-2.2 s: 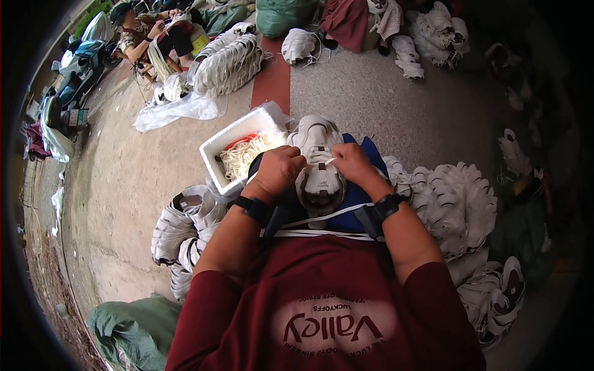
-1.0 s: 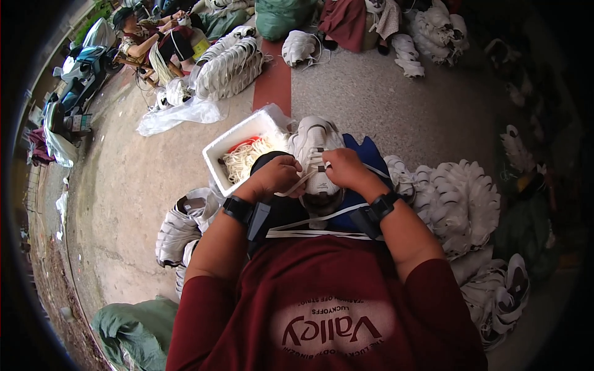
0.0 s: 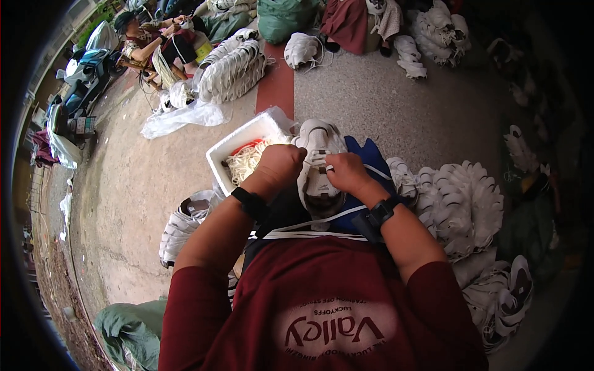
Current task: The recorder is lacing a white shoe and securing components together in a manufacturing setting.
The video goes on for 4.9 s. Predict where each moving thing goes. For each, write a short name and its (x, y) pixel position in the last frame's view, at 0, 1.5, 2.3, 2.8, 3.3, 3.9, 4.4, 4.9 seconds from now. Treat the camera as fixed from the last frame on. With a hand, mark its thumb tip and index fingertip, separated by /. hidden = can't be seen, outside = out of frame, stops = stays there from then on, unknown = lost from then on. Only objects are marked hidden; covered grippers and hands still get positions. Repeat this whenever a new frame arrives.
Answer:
white laced shoe upper: (319, 165) (321, 166) (321, 166) (320, 164) (320, 161) (318, 152) (318, 150) (322, 162)
left hand: (299, 161)/(296, 162) (200, 212)/(199, 212) (302, 178)/(295, 180) (303, 171)/(297, 175) (302, 167)/(301, 173) (308, 169)/(304, 171) (304, 176)/(304, 170) (309, 180)/(307, 179)
right hand: (329, 169)/(330, 166) (442, 203)/(442, 203) (342, 170)/(349, 173) (336, 167)/(344, 169) (338, 174)/(343, 175) (320, 174)/(324, 174) (314, 176)/(313, 173) (369, 158)/(368, 159)

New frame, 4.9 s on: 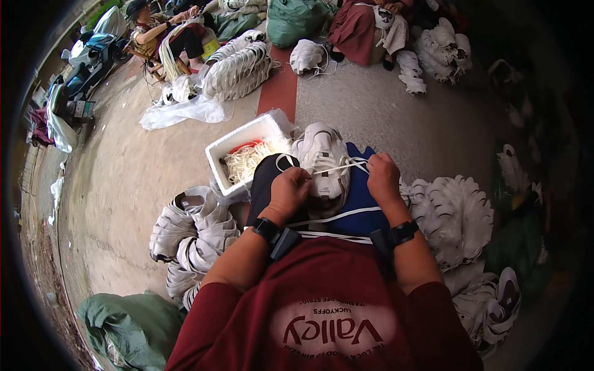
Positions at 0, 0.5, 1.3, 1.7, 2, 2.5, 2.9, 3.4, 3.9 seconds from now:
left hand: (310, 181)/(308, 180) (331, 185)/(329, 182) (285, 189)/(286, 174) (259, 185)/(259, 183) (215, 197)/(214, 199) (281, 196)/(280, 203) (320, 193)/(322, 197) (334, 189)/(329, 186) (334, 192)/(328, 190)
right hand: (369, 164)/(369, 165) (353, 161)/(352, 165) (408, 195)/(409, 192) (433, 174)/(432, 176) (413, 170)/(415, 174) (341, 177)/(347, 181) (337, 184)/(342, 186) (374, 189)/(396, 120) (431, 144)/(449, 111)

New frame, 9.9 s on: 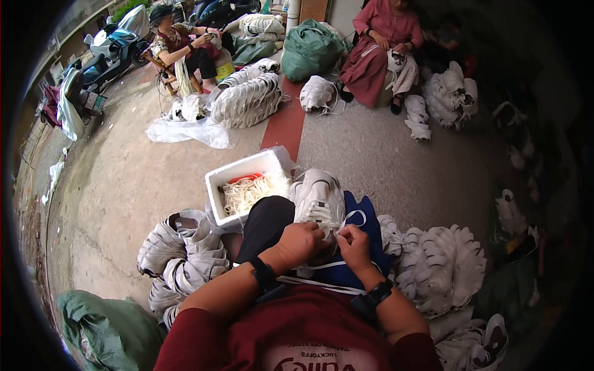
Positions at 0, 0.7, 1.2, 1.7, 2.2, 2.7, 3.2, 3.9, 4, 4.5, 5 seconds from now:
white laced shoe upper: (318, 205) (316, 208) (314, 206) (316, 203) (318, 203) (318, 208) (319, 211) (318, 212) (316, 212) (310, 217) (314, 208)
white flat shoelace: (323, 221) (312, 225) (307, 220) (313, 217) (318, 216) (327, 226) (327, 228) (316, 232) (314, 232) (327, 223) (327, 223)
left hand: (323, 244)/(317, 241) (251, 209)/(249, 214) (294, 229)/(292, 225) (299, 225)/(298, 223) (302, 230)/(296, 228) (324, 250)/(324, 242) (298, 247)/(295, 246) (269, 238)/(263, 234) (273, 237)/(268, 234) (273, 233)/(270, 229) (316, 254)/(318, 250)
right hand: (337, 237)/(341, 237) (314, 242)/(314, 238) (311, 234)/(310, 226) (312, 235)/(307, 232) (309, 228)/(308, 227) (358, 226)/(356, 226) (375, 227)/(375, 230) (312, 259)/(312, 257) (311, 261)/(312, 258) (310, 274)/(316, 252) (390, 232)/(396, 213)

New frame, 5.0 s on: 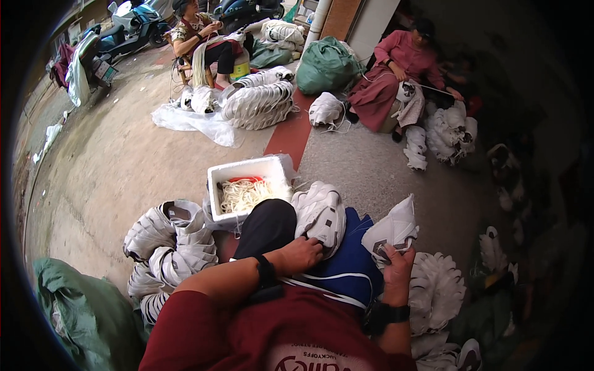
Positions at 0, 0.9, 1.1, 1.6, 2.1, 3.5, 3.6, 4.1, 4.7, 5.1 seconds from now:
white laced shoe upper: (320, 217) (330, 221) (323, 188) (323, 188) (322, 219) (322, 218) (322, 218) (322, 218) hidden hidden
white flat shoelace: (340, 230) (340, 230) (366, 236) (345, 220) (330, 222) (326, 219) (326, 219) (352, 236) hidden hidden
white unlaced shoe upper: (391, 232) (299, 202) (325, 222) (294, 181) (282, 185) (282, 203) (283, 203) (322, 219) (316, 218) (318, 223)
left hand: (312, 261)/(315, 257) (293, 236)/(290, 224) (318, 255)/(321, 247) (286, 217)/(282, 204) (277, 220)/(272, 206) (282, 226)/(276, 214) (282, 227)/(277, 215) (312, 261)/(318, 253) (306, 264)/(312, 261) (304, 269)/(314, 261)
right hand: (387, 247)/(393, 231) (310, 251)/(314, 245) (361, 228)/(357, 231) (350, 228)/(352, 226) (329, 244)/(337, 227) (341, 191)/(341, 190) (341, 192)/(341, 192) (368, 213)/(365, 216) (325, 239)/(336, 227) (333, 248)/(338, 243)

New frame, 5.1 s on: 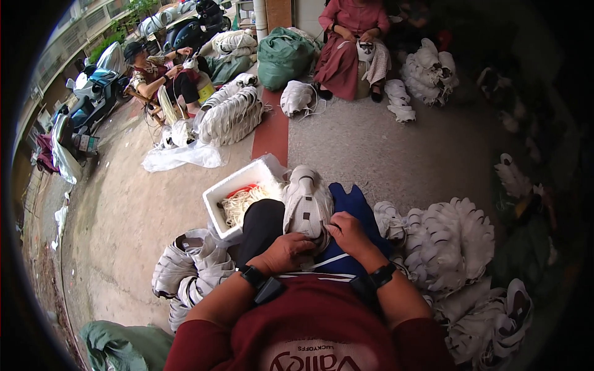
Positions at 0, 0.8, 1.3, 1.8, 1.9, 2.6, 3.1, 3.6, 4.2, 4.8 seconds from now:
white unlaced shoe upper: (306, 210) (305, 205) (305, 205) (307, 196) (308, 195) (306, 200) (304, 208) stops
white flat shoelace: (328, 262) (291, 220) (284, 238) (307, 208) (307, 207) (305, 216) (300, 204) (299, 205) (303, 202) (303, 203)
left hand: (306, 259)/(313, 248) (225, 218)/(228, 221) (273, 225)/(273, 216) (313, 215)/(309, 211) (311, 212)/(309, 210) (304, 218)/(304, 214) (293, 210)/(293, 207) (290, 208)/(290, 207) (297, 204)/(294, 204) (298, 205)/(298, 201)
right hand: (327, 230)/(332, 223) (345, 225)/(346, 225) (305, 230)/(309, 228) (312, 216)/(313, 216) (308, 215)/(309, 214) (307, 216)/(310, 216) (308, 206)/(315, 200) stops

